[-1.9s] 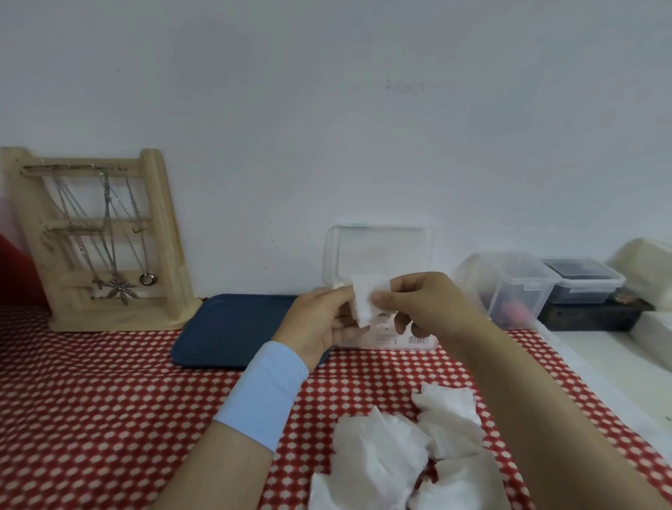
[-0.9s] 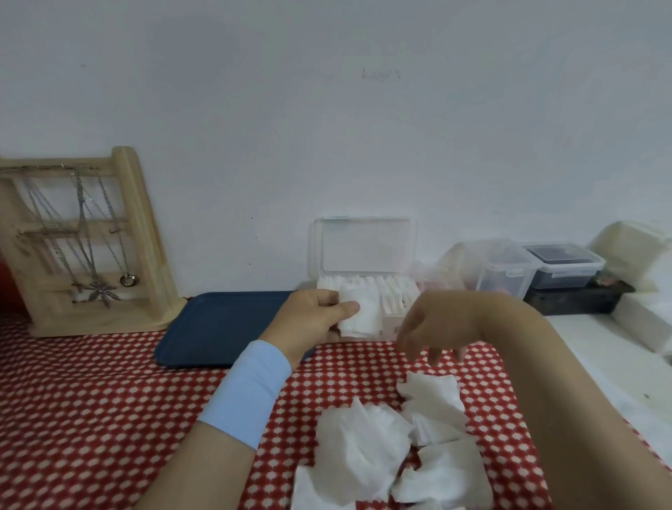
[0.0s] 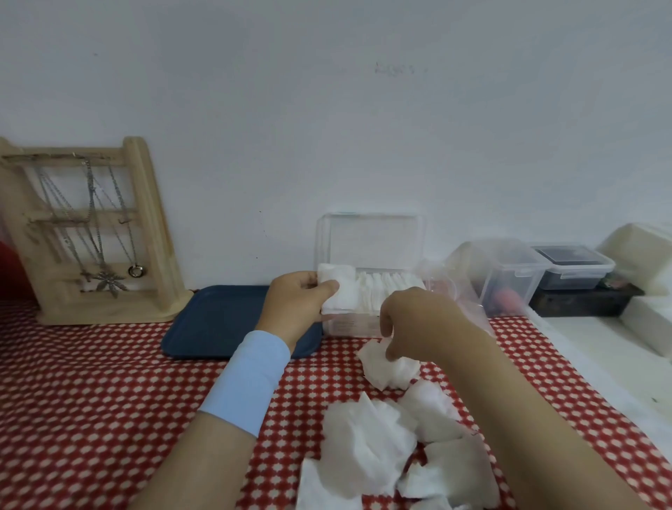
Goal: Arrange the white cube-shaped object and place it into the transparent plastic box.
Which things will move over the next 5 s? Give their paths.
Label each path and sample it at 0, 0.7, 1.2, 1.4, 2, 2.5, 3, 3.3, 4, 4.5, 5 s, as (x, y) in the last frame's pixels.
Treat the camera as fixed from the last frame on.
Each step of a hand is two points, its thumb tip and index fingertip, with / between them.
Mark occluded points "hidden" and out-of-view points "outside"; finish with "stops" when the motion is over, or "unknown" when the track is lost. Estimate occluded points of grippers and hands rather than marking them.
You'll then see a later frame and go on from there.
stack of white cotton pads: (338, 287) (325, 280) (346, 291) (345, 291) (358, 299) (346, 296) (339, 296) (340, 295) (340, 295) (339, 296) (342, 278)
white cotton pad: (386, 363) (367, 315) (366, 288) (366, 286) hidden hidden hidden hidden hidden hidden hidden
white cotton pad: hidden (393, 363) (393, 363) (393, 363) (393, 363) (388, 368) (388, 344) (372, 379) (367, 382) (391, 355) (375, 325)
left hand: (335, 283)/(339, 281) (322, 277)/(328, 281) (352, 281)/(364, 281) (353, 277)/(364, 279) (357, 300)/(358, 289) (347, 296)/(347, 286) (340, 296)/(340, 286) (340, 293)/(340, 284) (340, 293)/(340, 287) (338, 292)/(339, 285) (340, 273)/(349, 268)
right hand: (385, 352)/(385, 331) (370, 299)/(365, 305) (368, 274)/(366, 283) (369, 272)/(370, 284) (373, 287)/(373, 293) (368, 376)/(382, 359) (386, 324)/(382, 333) (359, 368)/(362, 370) (355, 386)/(359, 383) (394, 348)/(374, 344) (374, 321)/(376, 321)

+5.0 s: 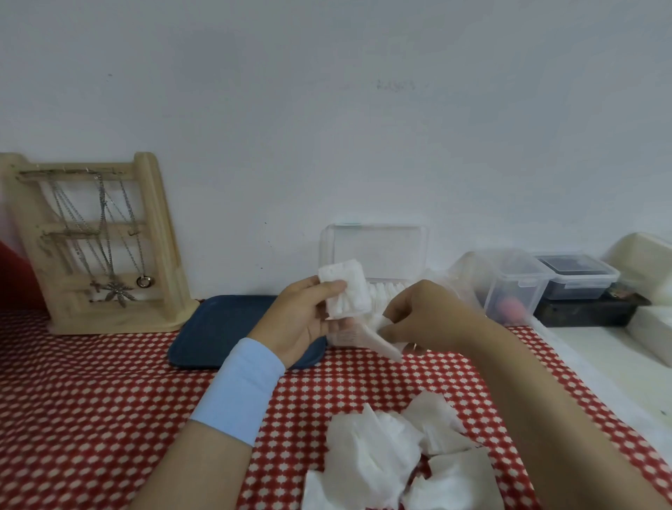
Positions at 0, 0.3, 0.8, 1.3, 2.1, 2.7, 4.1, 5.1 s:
stack of white cotton pads: (345, 289) (349, 313) (346, 313) (360, 301) (331, 297) (338, 299) (379, 280) (364, 300)
white cotton pad: (378, 336) (391, 324) (364, 298) (367, 299) hidden hidden hidden hidden
white cotton pad: hidden (358, 362) (356, 382) (356, 382) (356, 383) (361, 287) hidden hidden
left hand: (344, 284)/(352, 279) (352, 309)/(359, 303) (357, 299)/(360, 294) (354, 288)/(364, 293) (327, 290)/(333, 291) (338, 289)/(345, 286) (371, 289)/(360, 259) (355, 309)/(363, 301)
right hand: (378, 332)/(379, 332) (385, 320)/(389, 319) (367, 293)/(368, 296) (369, 290)/(380, 303) (351, 375)/(357, 364) (356, 291)/(377, 301) (376, 279)/(376, 280) (351, 305)/(380, 313)

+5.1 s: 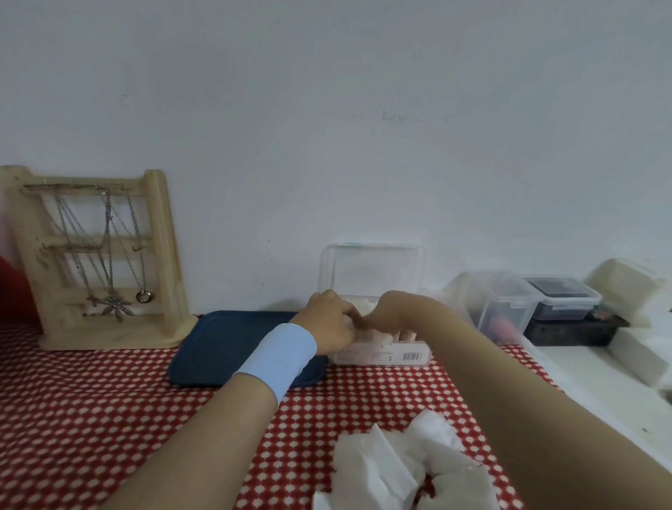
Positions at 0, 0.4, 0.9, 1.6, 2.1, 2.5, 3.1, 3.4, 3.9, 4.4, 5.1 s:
pile of white cotton pads: (404, 468) (404, 468) (404, 468) (408, 505) (381, 406) (386, 415) stops
stack of white cotton pads: hidden hidden hidden hidden hidden hidden (358, 340) (357, 331) (356, 318) (348, 320) (324, 314)
left hand: (357, 327)/(364, 319) (350, 318)/(355, 301) (373, 319)/(367, 297) outside/(403, 422) (376, 431)/(374, 403) (369, 389)/(365, 324) (353, 331)/(355, 332) (346, 316)/(351, 320) (350, 326)/(356, 336) (348, 323)/(354, 324) (316, 305)/(318, 309)
right hand: (354, 323)/(381, 332) (384, 326)/(375, 336) (384, 323)/(382, 307) outside/(383, 422) (406, 420)/(395, 383) (427, 360)/(397, 348) (355, 334)/(373, 356) (351, 332)/(365, 344) (357, 301)/(355, 324) (348, 307)/(352, 323) (350, 375)/(345, 366)

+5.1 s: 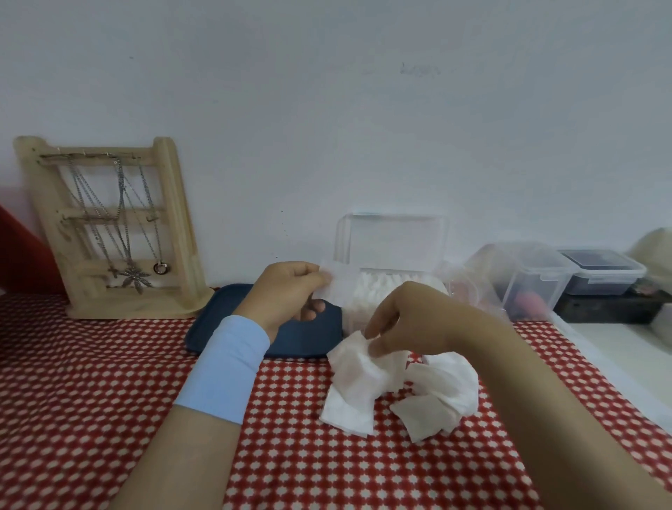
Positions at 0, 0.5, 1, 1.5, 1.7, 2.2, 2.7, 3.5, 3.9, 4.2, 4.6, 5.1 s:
stack of white cotton pads: (338, 284) (352, 283) (349, 288) (375, 288) (376, 289) (372, 268) (374, 271) (319, 274) (341, 283) (371, 295) (380, 296) (365, 302)
white cotton pad: hidden hidden hidden (300, 416) (300, 416) (300, 416) (300, 416) (295, 404) (362, 302) (382, 295) (383, 296) hidden
left hand: (329, 274)/(332, 279) (341, 273)/(349, 282) (341, 279)/(345, 293) (371, 271)/(377, 281) (366, 273)/(374, 281) (354, 264)/(365, 269) (358, 259)/(375, 261) (313, 268)/(318, 268) (341, 279)/(346, 282) (364, 284)/(371, 288) (369, 274)/(381, 288) (366, 321)/(372, 292)
right hand: (364, 345)/(360, 337) (389, 299)/(379, 305) (403, 289)/(399, 291) (387, 291)/(385, 268) (388, 291)/(380, 277) (385, 258)/(396, 262) (375, 267)/(377, 248) (297, 384)/(299, 384) (369, 290)/(353, 279) (383, 279)/(376, 254) (377, 284)/(371, 249) (361, 284)/(364, 266)

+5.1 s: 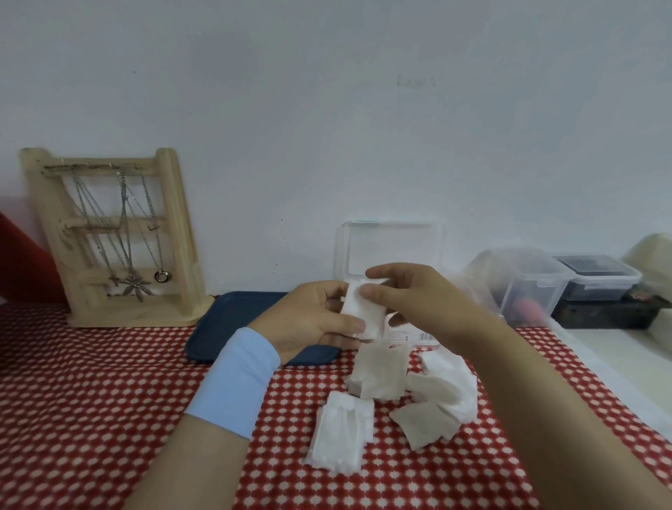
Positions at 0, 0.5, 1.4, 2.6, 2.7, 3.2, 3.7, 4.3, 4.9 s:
stack of white cotton pads: (364, 309) (335, 304) (337, 298) (319, 290) (321, 290) (344, 302) (369, 311) (377, 312) (413, 265)
small bunch of white cotton pads: (338, 437) (338, 437) (338, 437) (331, 446) (329, 446) (363, 304) (372, 311) hidden hidden
left hand: (366, 328)/(371, 299) (330, 291)/(331, 292) (330, 286)/(334, 287) (319, 296)/(320, 280) (320, 291)/(323, 280) (347, 296)/(350, 293) (356, 296)/(367, 302) (371, 327)/(370, 296) (379, 268)/(379, 264)
right hand: (360, 292)/(362, 274) (354, 314)/(353, 306) (368, 310)/(367, 311) (335, 457)/(323, 405) (331, 454)/(334, 426) (369, 308)/(360, 296) (371, 314)/(372, 286) (376, 311)/(367, 292) (414, 264)/(420, 265)

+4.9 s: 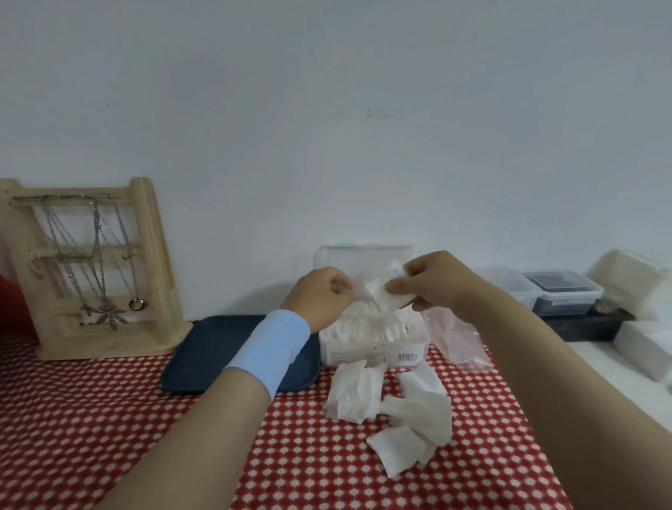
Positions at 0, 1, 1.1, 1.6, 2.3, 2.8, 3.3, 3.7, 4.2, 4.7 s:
stack of white cotton pads: (388, 287) (381, 325) (373, 330) (379, 322) hidden hidden hidden hidden hidden hidden
small bunch of white cotton pads: (422, 381) (422, 381) (422, 381) (422, 381) (419, 384) (401, 349) (348, 329) (357, 336) (351, 315) (358, 311)
white cotton pad: (396, 450) (396, 450) (396, 450) (396, 450) (396, 450) (396, 450) (396, 450) (390, 453) (363, 313) (359, 309)
left hand: (355, 291)/(355, 287) (356, 322)/(363, 316) (357, 322)/(365, 317) (367, 315)/(365, 293) (390, 338)/(397, 334) (405, 336)/(398, 322) (344, 327)/(348, 324) (354, 328)/(345, 343) (353, 311)/(361, 311) (352, 305)/(365, 305)
right hand: (388, 287)/(394, 288) (391, 313)/(393, 327) (382, 323)/(382, 336) (398, 300)/(385, 297) (417, 380)/(437, 367) (399, 337)/(399, 342) (372, 377)/(375, 373) (382, 451)/(386, 434) (362, 314)/(372, 315) (358, 306)/(370, 313)

